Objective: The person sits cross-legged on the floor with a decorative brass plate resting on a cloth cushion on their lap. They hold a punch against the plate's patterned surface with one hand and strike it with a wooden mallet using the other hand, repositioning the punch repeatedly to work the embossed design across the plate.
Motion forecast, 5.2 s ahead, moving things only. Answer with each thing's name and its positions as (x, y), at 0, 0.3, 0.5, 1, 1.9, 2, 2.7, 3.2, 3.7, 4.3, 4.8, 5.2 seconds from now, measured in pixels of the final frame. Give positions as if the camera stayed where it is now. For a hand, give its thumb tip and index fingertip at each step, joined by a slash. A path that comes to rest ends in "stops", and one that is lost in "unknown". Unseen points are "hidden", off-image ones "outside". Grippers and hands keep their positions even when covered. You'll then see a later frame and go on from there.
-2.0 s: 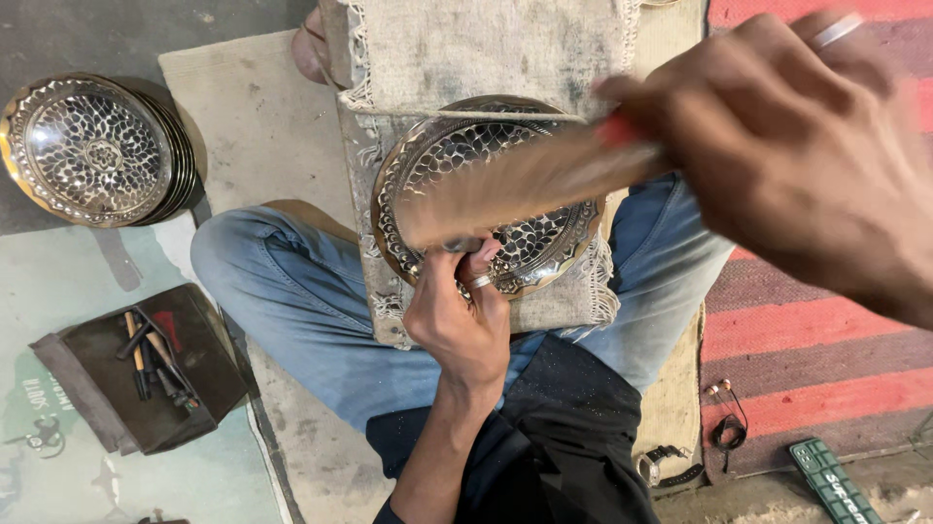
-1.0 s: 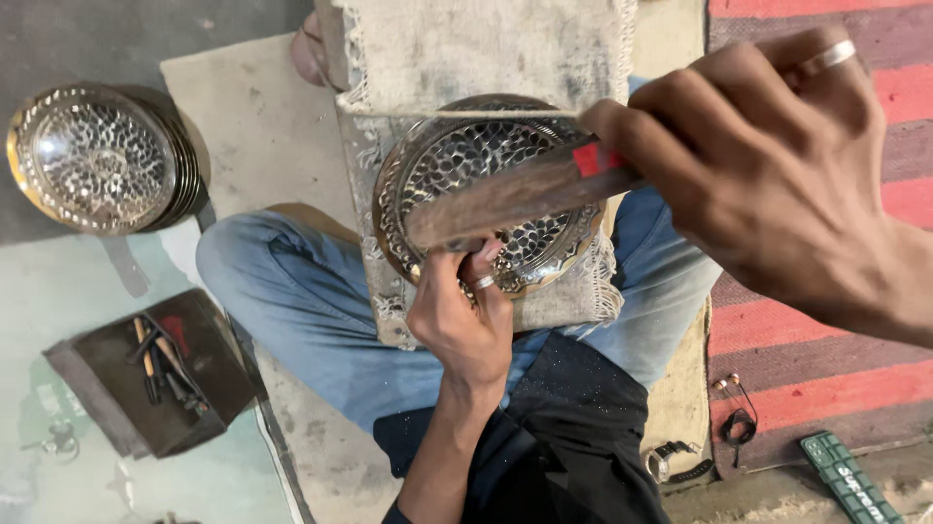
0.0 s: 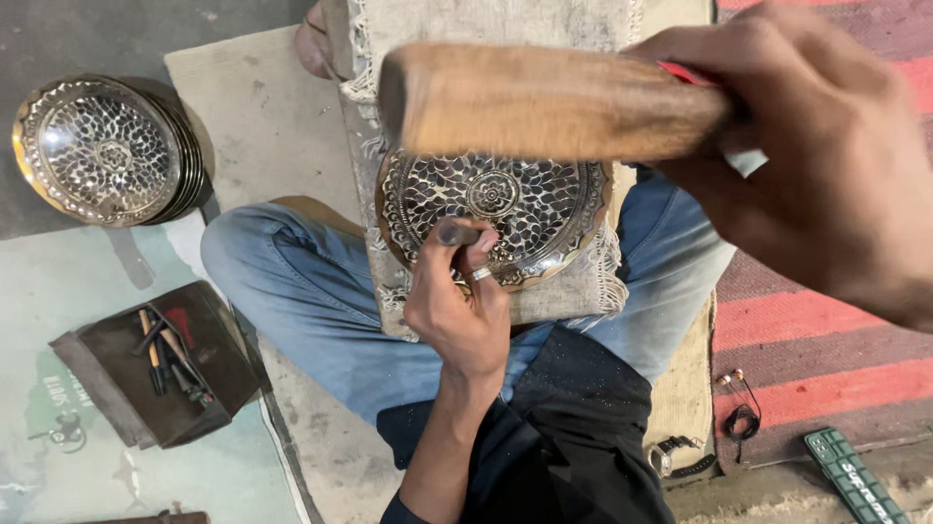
wooden mallet with red tape: (583, 105) (564, 174) (762, 58) (660, 134) (598, 139) (594, 151) (665, 92) (598, 151) (639, 109) (690, 95) (839, 224) (801, 148)
metal punch: (458, 237) (465, 243) (454, 240) (483, 220) (484, 222) (485, 226) (486, 218) (488, 220) (474, 216) (434, 229) (539, 199) (546, 206)
left hand: (468, 253)/(467, 228) (476, 247)/(478, 226) (482, 229)/(471, 222) (477, 246)/(485, 201) (474, 250)/(483, 202) (478, 254)/(487, 210) (475, 245)/(483, 203) (477, 241)/(489, 200) (472, 231)/(480, 198) (464, 216)/(459, 203) (500, 220)/(539, 180) (508, 217)/(538, 174)
right hand: (653, 162)/(662, 68) (667, 149)/(645, 102) (701, 162)/(743, 65) (749, 119)/(736, 51) (679, 126)/(642, 76) (700, 130)/(647, 90) (660, 132)/(666, 68) (673, 124)/(654, 96) (696, 122)/(698, 62) (693, 149)/(720, 73) (691, 247)/(713, 219) (752, 172)/(780, 160)

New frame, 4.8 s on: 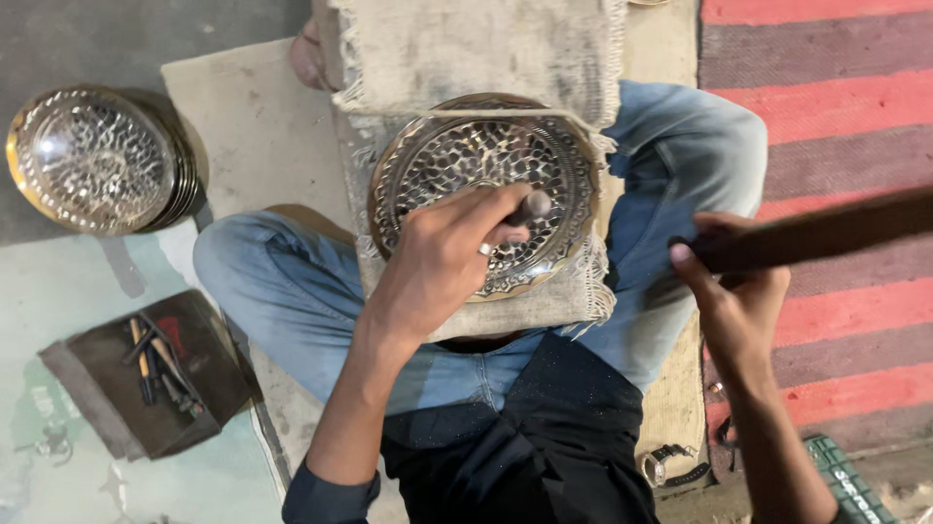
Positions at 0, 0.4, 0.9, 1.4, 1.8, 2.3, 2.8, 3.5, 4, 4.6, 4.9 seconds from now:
wooden mallet with red tape: (824, 233) (784, 159) (657, 184) (774, 142) (796, 133) (661, 189) (710, 172) (838, 208) (761, 155) (640, 210) (699, 175)
metal punch: (529, 208) (537, 215) (535, 216) (542, 215) (547, 215) (542, 216) (533, 216) (436, 202) (505, 217) stops
left hand: (491, 229)/(530, 189) (500, 225)/(528, 184) (496, 226)/(530, 195) (493, 224)/(533, 191) (490, 227)/(535, 190) (491, 221)/(536, 192) (497, 219)/(530, 190) (474, 216)/(463, 187) (471, 227)/(504, 197) (454, 227)/(498, 200) (461, 225)/(494, 199)
right hand: (681, 256)/(702, 228) (737, 183)/(764, 171) (728, 169)/(734, 169) (728, 175)/(739, 175) (701, 180)/(721, 184) (737, 195)/(738, 182) (746, 178)/(754, 184) (691, 253)/(719, 237) (683, 225)/(727, 189) (659, 214)/(677, 210) (673, 206)/(714, 189)

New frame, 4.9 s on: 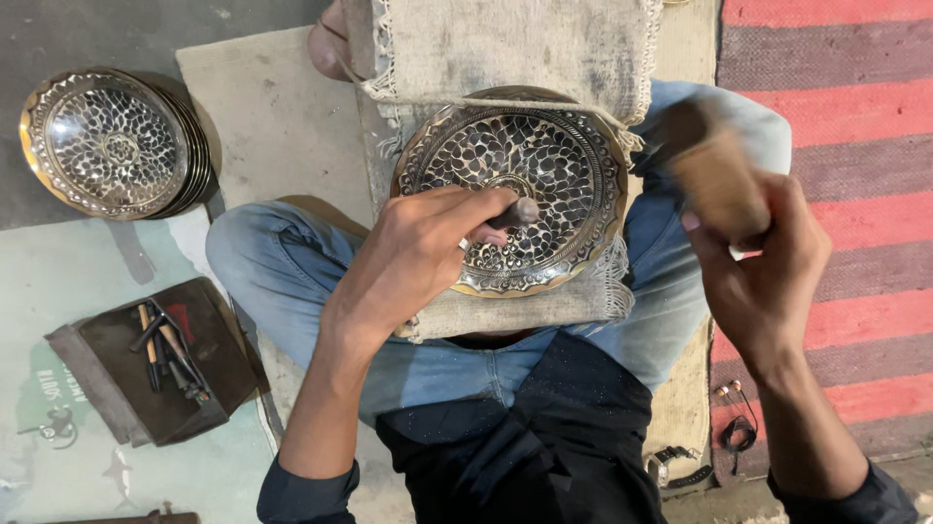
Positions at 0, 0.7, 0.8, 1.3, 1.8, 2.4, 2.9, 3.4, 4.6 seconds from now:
wooden mallet with red tape: (714, 178) (684, 191) (650, 204) (744, 155) (662, 201) (697, 200) (713, 147) (779, 98) (640, 161)
right hand: (686, 208)/(729, 192) (696, 219)/(708, 187) (684, 222)/(711, 195) (668, 226)/(696, 198) (682, 227)/(699, 195) (686, 223)/(699, 200) (727, 189)/(760, 158) (711, 170)/(762, 135) (702, 173)/(705, 141)

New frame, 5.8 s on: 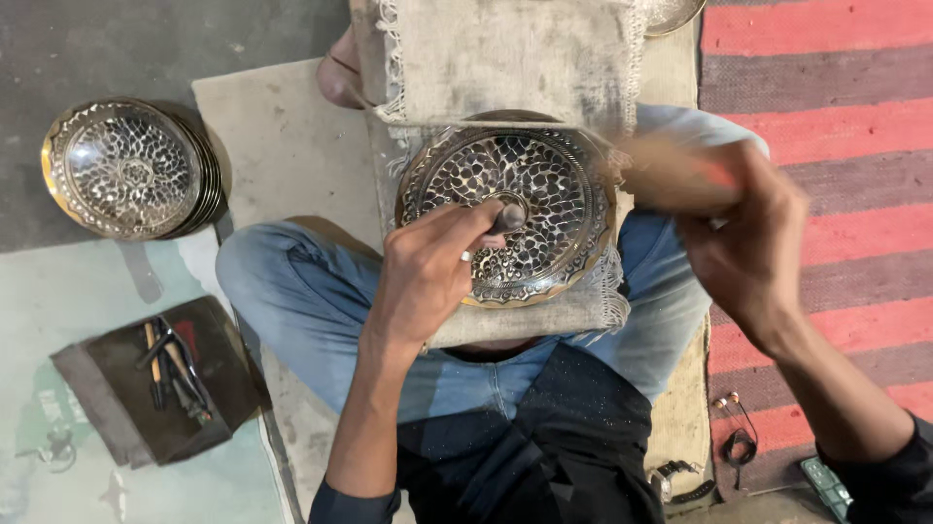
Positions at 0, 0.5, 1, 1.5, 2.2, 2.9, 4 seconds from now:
wooden mallet with red tape: (678, 175) (704, 118) (710, 102) (637, 127) (696, 63) (621, 137) (609, 133)
metal punch: (506, 220) (485, 208) (473, 228) (487, 224) (477, 217) stops
left hand: (480, 228)/(498, 203) (492, 220)/(495, 195) (467, 256)/(475, 211) (469, 259)/(476, 193) (471, 242)/(480, 204) (471, 251)/(478, 196) (466, 252)/(476, 196)
right hand: (688, 200)/(688, 170) (735, 151)/(754, 116) (787, 71)/(782, 54) (719, 93)/(698, 53) (736, 91)/(746, 57) (735, 89)/(708, 75) (712, 98)/(702, 75)

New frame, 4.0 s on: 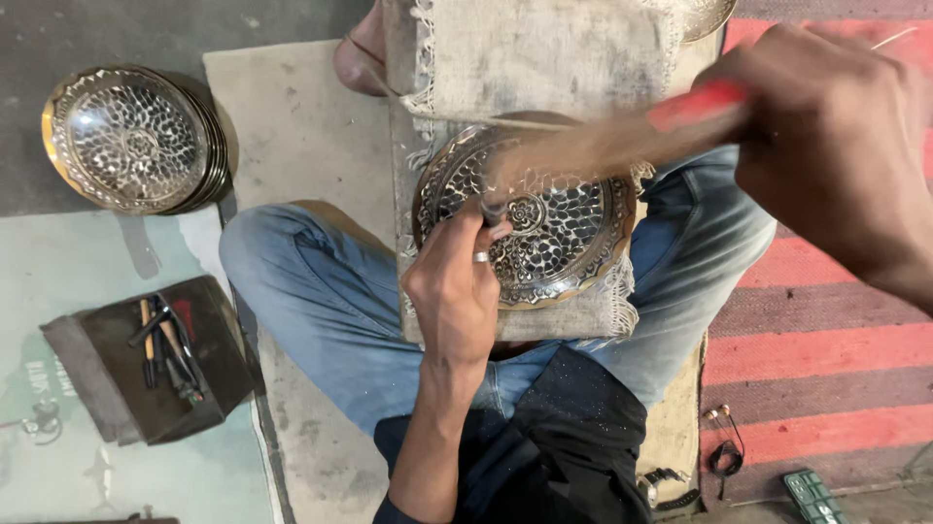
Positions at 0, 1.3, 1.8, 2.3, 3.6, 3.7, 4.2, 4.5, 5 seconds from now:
wooden mallet with red tape: (627, 138) (695, 82) (680, 111) (643, 132) (619, 137) (640, 115) (617, 139) (703, 50) (660, 117)
metal punch: (493, 214) (485, 206) (487, 205) (488, 206) (491, 205) (488, 199) (490, 203) (478, 199) (486, 203)
left hand: (473, 248)/(488, 192) (473, 238)/(484, 191) (473, 242)/(487, 187) (471, 243)/(485, 185) (474, 240)/(486, 183) (470, 240)/(487, 182) (468, 244)/(485, 186) (476, 214)/(483, 186) (467, 231)/(483, 184)
right hand: (734, 111)/(727, 87) (763, 89)/(774, 34) (754, 106)/(719, 74) (781, 80)/(736, 53) (739, 121)/(712, 89) (730, 119)/(710, 84) (725, 119)/(713, 90) (741, 107)/(736, 73) (762, 87)/(736, 51)

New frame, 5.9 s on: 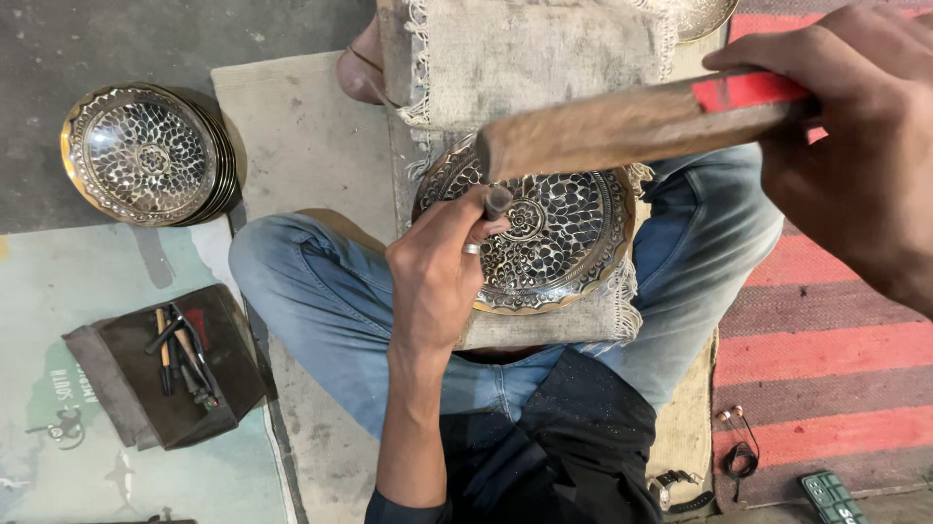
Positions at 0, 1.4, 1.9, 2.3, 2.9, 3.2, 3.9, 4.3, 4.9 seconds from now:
wooden mallet with red tape: (656, 124) (664, 120) (631, 141) (692, 61) (639, 141) (793, 67) (866, 184) (830, 213) (642, 260)
metal punch: (496, 204) (491, 205) (489, 205) (493, 203) (492, 203) (438, 218) (451, 228) (497, 244) (535, 243)
left hand: (484, 219)/(497, 187) (480, 216)/(490, 186) (478, 215)/(491, 185) (475, 221)/(491, 185) (473, 220)/(490, 187) (459, 205)/(455, 188) (474, 239)/(462, 212) (507, 265)/(509, 227) (478, 240)/(537, 227)
right hand: (778, 108)/(737, 74) (717, 111)/(738, 92) (742, 114)/(719, 97) (757, 114)/(726, 98) (748, 123)/(725, 112) (731, 142)/(765, 135) (808, 202)/(856, 136) (699, 280)/(730, 228) (659, 305)/(695, 248)

